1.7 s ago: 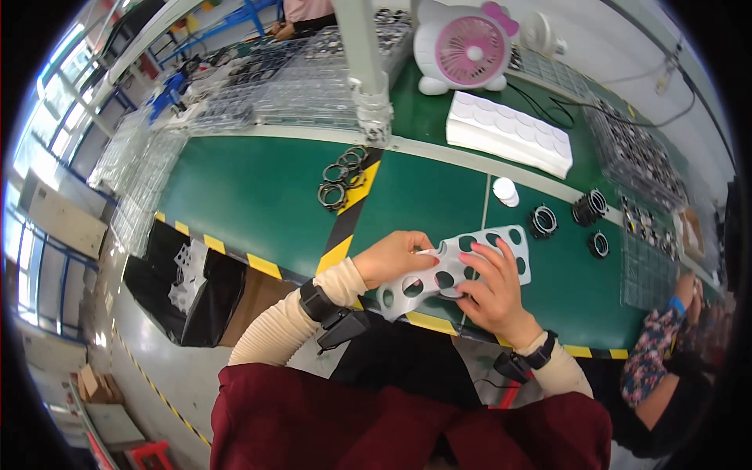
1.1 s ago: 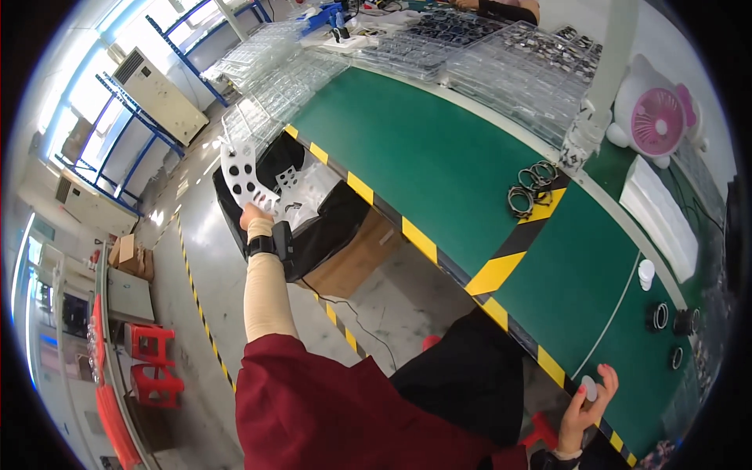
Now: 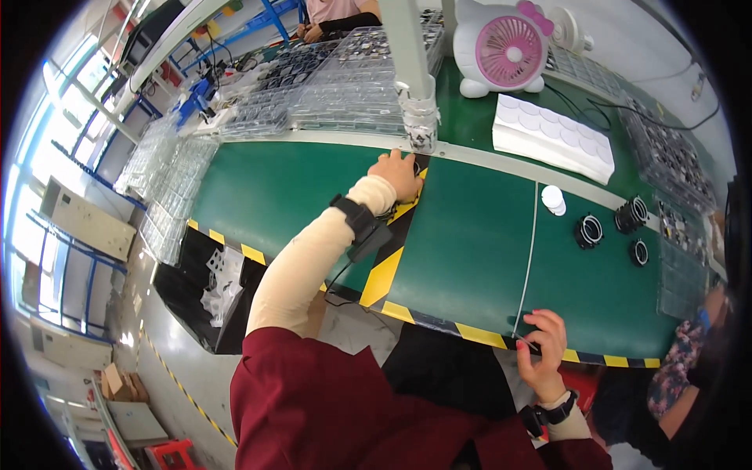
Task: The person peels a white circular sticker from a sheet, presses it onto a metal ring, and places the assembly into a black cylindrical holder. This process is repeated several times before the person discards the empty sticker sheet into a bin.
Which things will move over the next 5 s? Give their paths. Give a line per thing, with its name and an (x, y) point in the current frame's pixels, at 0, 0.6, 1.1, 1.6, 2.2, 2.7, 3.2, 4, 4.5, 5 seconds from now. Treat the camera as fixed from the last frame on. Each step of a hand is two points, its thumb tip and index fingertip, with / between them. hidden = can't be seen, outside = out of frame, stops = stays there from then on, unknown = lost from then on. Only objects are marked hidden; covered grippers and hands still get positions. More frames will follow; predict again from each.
white round sticker: (525, 342) (528, 286) (557, 201) (527, 222) (525, 228) (525, 229) (525, 229) (521, 223) (550, 196) (550, 197)
metal ring: hidden (414, 197) (532, 212) (525, 222) (525, 227) (526, 227) (527, 227) (520, 221) (522, 211) (591, 222)
left hand: (423, 180)/(410, 158) (421, 187)/(414, 174) (525, 204)/(529, 210) (512, 197)/(531, 212) (515, 201)/(527, 218) (516, 202)/(528, 217) (515, 203)/(529, 215) (508, 198)/(522, 214) (506, 202)/(516, 215) (527, 215)/(539, 228)
right hand: (522, 340)/(530, 337) (529, 294)/(535, 285) (560, 203)/(554, 197) (531, 223)/(528, 220) (525, 227)/(537, 217) (522, 220)/(528, 210) (524, 221)/(522, 214) (528, 225)/(533, 211) (556, 188)/(562, 174) (580, 243)/(592, 210)

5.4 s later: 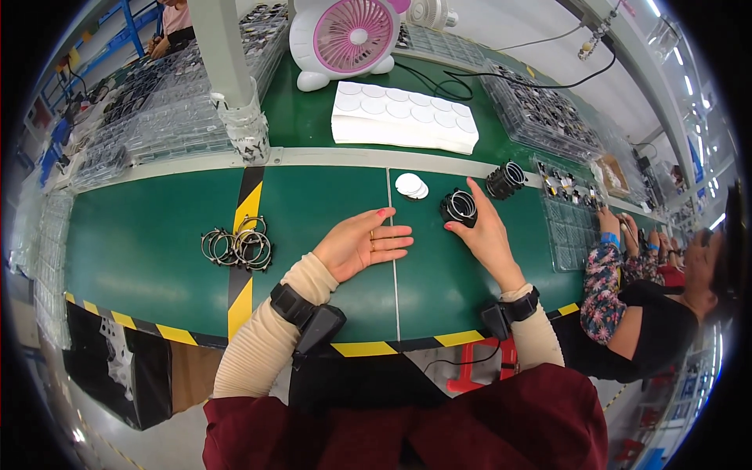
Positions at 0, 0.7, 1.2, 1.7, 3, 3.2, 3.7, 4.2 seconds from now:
metal ring: (462, 204) (526, 212) stops
short stack of black rings: (458, 209) (521, 217) (527, 214) stops
left hand: (382, 211)/(396, 214) (380, 211)/(395, 213) (382, 214)/(395, 214) (382, 214)/(395, 214) (409, 282)/(412, 297) stops
right hand: (452, 226)/(471, 181) (512, 221)/(542, 192) (437, 132)/(441, 112) (435, 129)/(438, 121) (429, 135)/(432, 137) (432, 130)/(434, 132) (435, 121)/(436, 123) (431, 133)/(432, 130)

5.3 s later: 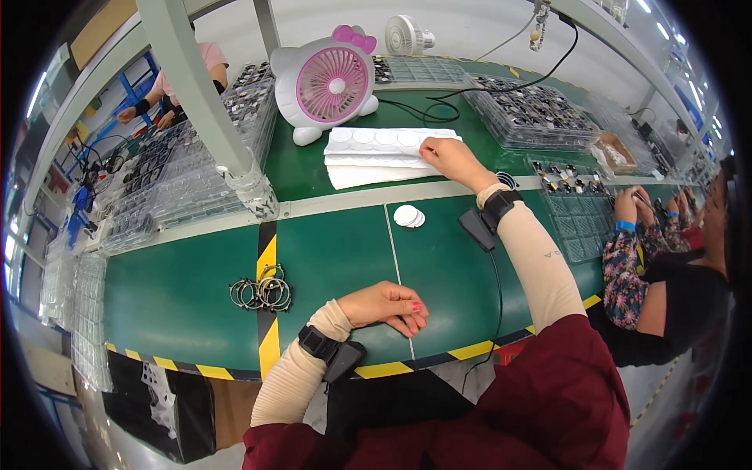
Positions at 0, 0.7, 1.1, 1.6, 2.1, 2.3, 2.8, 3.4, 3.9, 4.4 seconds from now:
sheet of white round stickers: (390, 143) (386, 306) (386, 306) (386, 306) (386, 306) (384, 315) (382, 319) stops
sheet of white round stickers: hidden (395, 231) (392, 229) (387, 178) (398, 159) (397, 179) stops
white round sticker: hidden hidden (453, 287) (453, 287) (453, 287) (453, 287) (455, 299) (434, 302) (403, 258) (417, 225)
metal ring: hidden hidden hidden hidden hidden hidden hidden (273, 278) (350, 274) (381, 244)
left hand: (417, 305)/(423, 316) (436, 359)/(440, 359) (374, 267)/(377, 245) (347, 193)/(361, 159) (402, 183)/(400, 159) (416, 324)/(400, 307) (418, 330)/(402, 311) (265, 281)/(263, 278) (333, 268)/(336, 262) (377, 233)/(383, 234)
right hand: (425, 156)/(425, 154) (437, 293)/(432, 272) (441, 230)/(441, 193) (466, 179)/(463, 167) (459, 287)/(461, 256) (457, 299)/(451, 269) (465, 310)/(452, 304) (434, 310)/(432, 305) (401, 258)/(398, 260) (417, 224)/(410, 227)

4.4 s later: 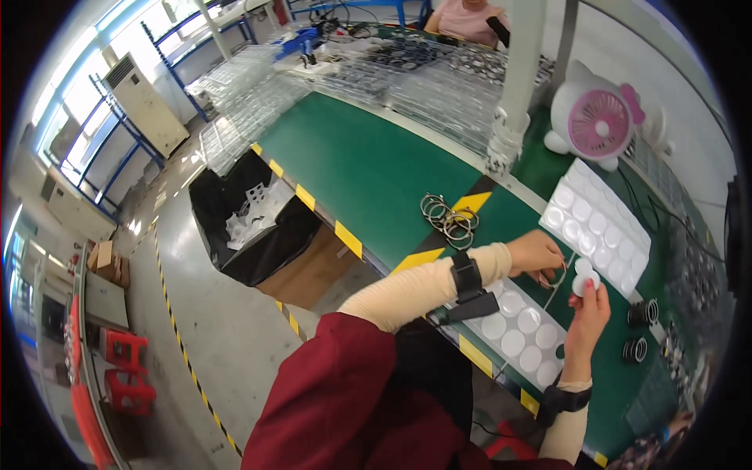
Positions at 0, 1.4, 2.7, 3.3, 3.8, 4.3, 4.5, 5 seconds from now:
white round sticker: (585, 283) (550, 285) stops
metal ring: (552, 273) (548, 286) stops
right hand: (586, 283)/(580, 281) (553, 284)/(557, 273) (553, 282)/(556, 272) (553, 280)/(556, 274) (547, 276)/(552, 266) (553, 280)/(555, 273) (542, 280)/(547, 268) (543, 288)/(552, 266)

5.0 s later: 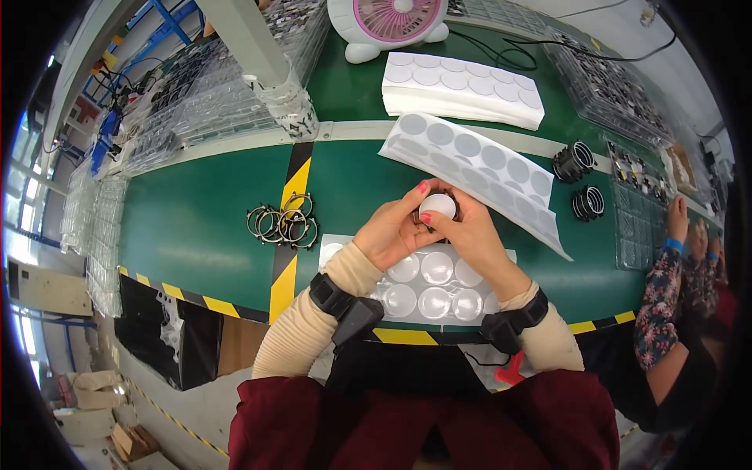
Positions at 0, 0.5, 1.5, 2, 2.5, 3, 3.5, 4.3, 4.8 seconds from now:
sheet of white round stickers: (476, 179) (476, 179) (476, 179) (476, 179) (476, 179) (476, 179) (476, 179) (478, 159) (495, 111)
white round sticker: (437, 209) (429, 207) (374, 136) (370, 141) (366, 146) (362, 151) hidden hidden hidden
metal ring: (437, 209) (426, 200) (417, 197) (371, 159) (368, 128) (456, 64) (408, 241) (417, 272) (415, 266)
left hand: (419, 185)/(439, 190) (405, 176)/(420, 191) (393, 173)/(411, 187) (337, 140)/(365, 148) (319, 114)/(353, 112) (358, 150)/(361, 138) (340, 161)/(341, 154) (439, 188)/(456, 149) (438, 104)/(435, 99)
right hand: (428, 216)/(425, 184) (440, 210)/(443, 189) (375, 121)/(373, 108) (365, 131)/(365, 123) (365, 151)/(357, 119) (428, 80)/(435, 41) (414, 243)/(392, 230) (434, 275)/(402, 263) (433, 272)/(401, 259)

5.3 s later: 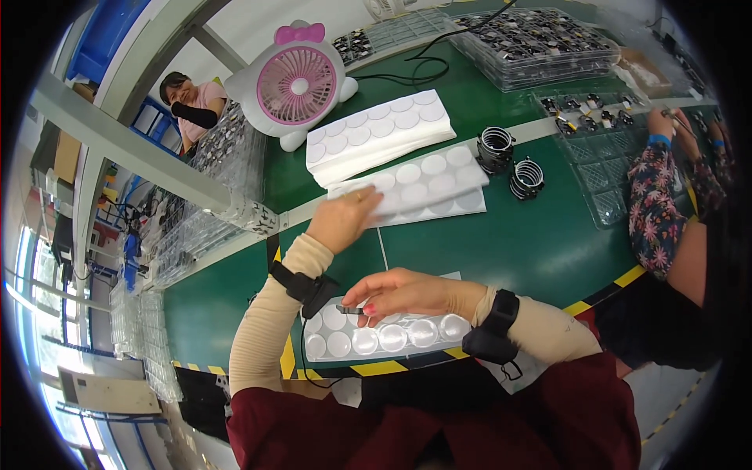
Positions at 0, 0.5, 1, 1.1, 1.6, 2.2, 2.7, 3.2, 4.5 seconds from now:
sheet of white round stickers: (411, 202) (410, 167) (374, 119) (381, 121) (383, 126) (379, 127) (379, 127) (390, 125) (383, 131)
sheet of white round stickers: (408, 184) (410, 161) (371, 113) (379, 116) (382, 122) (379, 123) (379, 123) (391, 113) (381, 126)
metal ring: (351, 309) (349, 307) (350, 305) (349, 306) (347, 300) (389, 227) (436, 205) stops
left hand: (368, 205)/(374, 182) (351, 190)/(355, 170) (336, 111)/(343, 88) (346, 116)/(351, 92) (373, 152)/(378, 124) (331, 219)/(328, 214) (371, 313)/(355, 298) (384, 288)/(374, 262) (299, 142)/(275, 136)
right hand: (368, 309)/(347, 305) (367, 309)/(347, 304) (366, 307)/(345, 301) (365, 307)/(344, 301) (365, 300)/(343, 295) (391, 245)/(388, 202) (431, 208)/(429, 173) (410, 150)/(409, 131) (387, 155)/(381, 122)

